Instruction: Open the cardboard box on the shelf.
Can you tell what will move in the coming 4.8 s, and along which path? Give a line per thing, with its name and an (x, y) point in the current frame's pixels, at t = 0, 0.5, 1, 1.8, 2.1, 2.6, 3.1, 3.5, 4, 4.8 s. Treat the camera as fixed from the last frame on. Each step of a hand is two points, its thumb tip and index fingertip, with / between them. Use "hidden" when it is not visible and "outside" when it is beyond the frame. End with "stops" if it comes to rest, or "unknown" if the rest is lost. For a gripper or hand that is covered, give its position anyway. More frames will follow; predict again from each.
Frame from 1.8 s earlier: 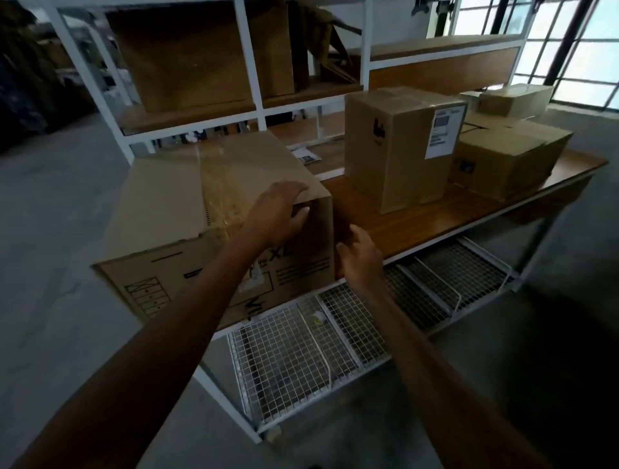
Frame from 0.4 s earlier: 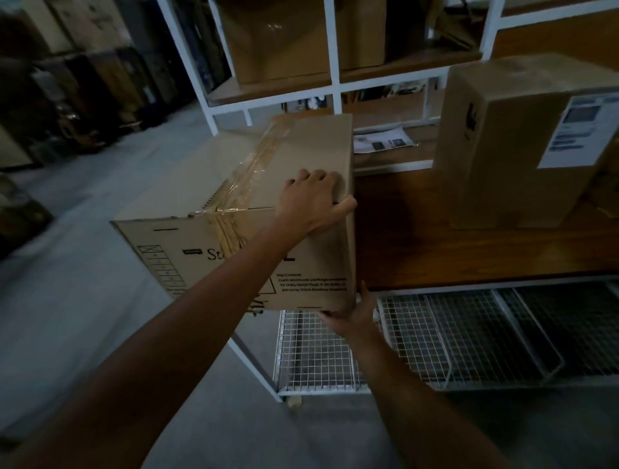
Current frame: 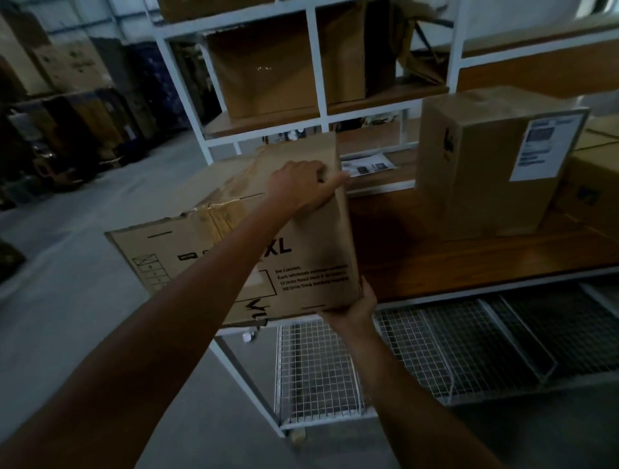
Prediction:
large cardboard box printed XL: (253, 232) (238, 227) (230, 241) (207, 229) (189, 238) (210, 249) (258, 256) (260, 257) (228, 262) (259, 252)
left hand: (346, 170)/(320, 176) (224, 87)/(226, 120) (104, 120)/(142, 139) (117, 208)/(138, 220) (97, 165)/(145, 177) (121, 164)/(144, 175) (164, 245)/(178, 247) (182, 237)/(189, 243) (67, 106)/(113, 120) (133, 268)/(140, 272)
right hand: (355, 275)/(333, 271) (350, 209)/(330, 202) (258, 68)/(288, 104) (154, 171)/(200, 126) (158, 182)/(191, 141) (224, 202)/(244, 202) (228, 252)/(265, 264) (239, 234)/(254, 250) (121, 206)/(139, 176) (158, 288)/(173, 255)

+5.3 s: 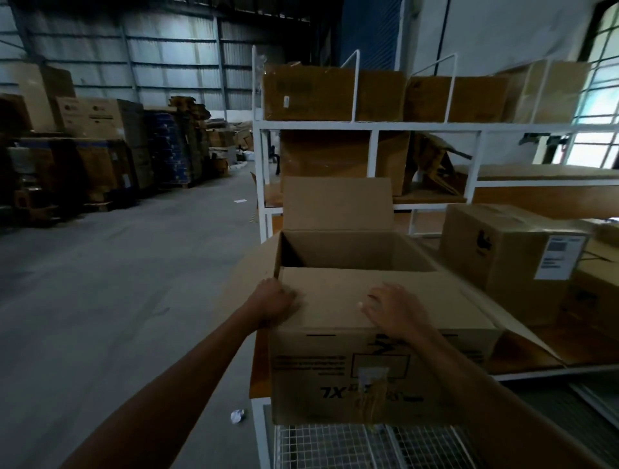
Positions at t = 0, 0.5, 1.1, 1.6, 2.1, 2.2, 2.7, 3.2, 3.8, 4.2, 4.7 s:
large cardboard box printed XL: (372, 319) (380, 319) (391, 331) (447, 374) (425, 370) (410, 362) (379, 340) (358, 344) (338, 268) (334, 266) (334, 286)
left hand: (297, 288)/(285, 306) (286, 218)/(297, 222) (274, 187)/(303, 231) (367, 318)/(353, 313) (372, 386)/(360, 332) (363, 380)/(358, 326) (342, 362)/(332, 352) (301, 286)/(291, 289) (282, 249)/(272, 223) (282, 243)/(276, 216) (275, 256)/(273, 242)
right hand: (356, 301)/(368, 299) (389, 266)/(401, 222) (434, 253)/(437, 221) (479, 348)/(473, 339) (464, 407)/(459, 389) (458, 394)/(453, 360) (427, 349)/(433, 344) (394, 302)/(398, 308) (380, 245)/(385, 233) (375, 241)/(379, 225) (383, 253)/(383, 243)

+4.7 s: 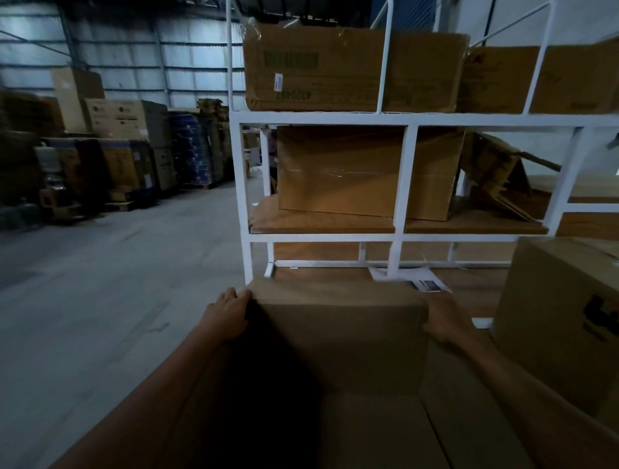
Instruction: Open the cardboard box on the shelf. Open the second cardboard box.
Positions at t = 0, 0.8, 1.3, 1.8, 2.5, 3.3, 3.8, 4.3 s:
large cardboard box printed XL: (334, 392) (301, 363) (305, 370) (328, 422) (319, 412) (374, 394) stops
left hand: (248, 318)/(249, 293) (238, 275)/(236, 270) (236, 273)/(232, 266) (210, 358)/(192, 336) outside unknown
right hand: (418, 320)/(419, 302) (380, 276)/(380, 270) (373, 292)/(376, 278) (438, 387)/(444, 349) outside unknown

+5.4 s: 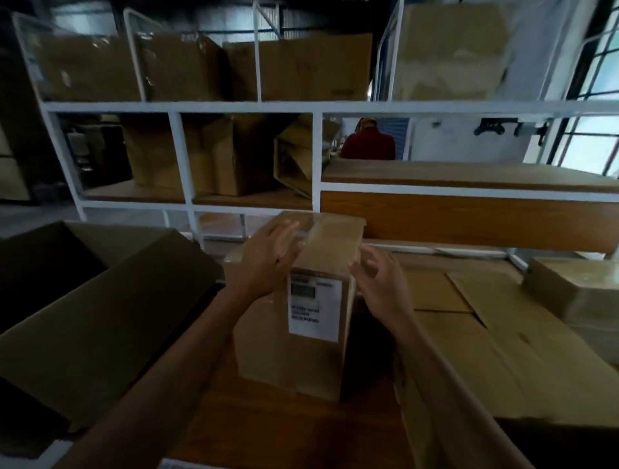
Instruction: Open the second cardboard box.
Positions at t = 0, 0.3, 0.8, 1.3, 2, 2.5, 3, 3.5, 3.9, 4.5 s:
tall cardboard box with white label: (295, 305) (295, 292) (310, 297) (310, 308) (302, 319) (278, 317) (283, 327) (295, 313) (298, 299) (292, 296)
left hand: (302, 241)/(298, 224) (302, 219)/(299, 218) (303, 209)/(297, 213) (295, 213)/(285, 211) (269, 202)/(259, 211) (225, 244)/(220, 245) (232, 265)/(231, 267) (255, 241)/(245, 229) (279, 213)/(270, 208) (272, 202)/(273, 209)
right hand: (348, 259)/(355, 245) (340, 223)/(344, 224) (334, 217)/(356, 219) (321, 223)/(336, 223) (321, 234)/(350, 225) (293, 285)/(341, 249) (333, 285)/(348, 286) (331, 254)/(334, 253) (331, 222)/(339, 229) (329, 205)/(329, 222)

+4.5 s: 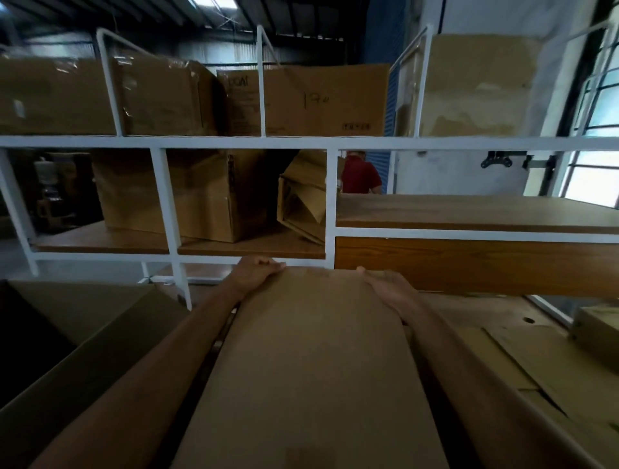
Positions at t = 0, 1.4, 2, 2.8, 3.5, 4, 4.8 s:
tall cardboard box with white label: (311, 382) outside outside outside outside outside outside
left hand: (285, 263)/(285, 270) outside/(305, 399) (177, 413)/(166, 440) (167, 362)/(199, 379) outside (242, 443)/(244, 412) (227, 384)/(230, 347)
right hand: (360, 266)/(360, 287) (303, 452)/(309, 439) (291, 435)/(305, 398) (311, 415)/(331, 390) outside outside/(283, 457) (413, 437)/(409, 404)

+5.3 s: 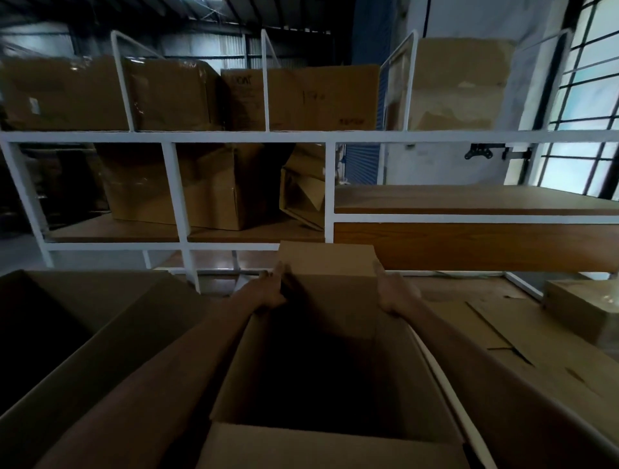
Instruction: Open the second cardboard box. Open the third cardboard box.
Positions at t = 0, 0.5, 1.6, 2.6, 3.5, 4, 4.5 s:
tall cardboard box with white label: (329, 372) (279, 373) (231, 378) (240, 372) stops
left hand: (283, 300)/(281, 260) (240, 278)/(239, 274) (176, 314)/(186, 295) outside (580, 414)/(549, 375) (541, 399)/(505, 377) (533, 392)/(483, 380)
right hand: (379, 293)/(374, 257) (327, 281)/(323, 272) (265, 319)/(271, 309) outside outside outside outside

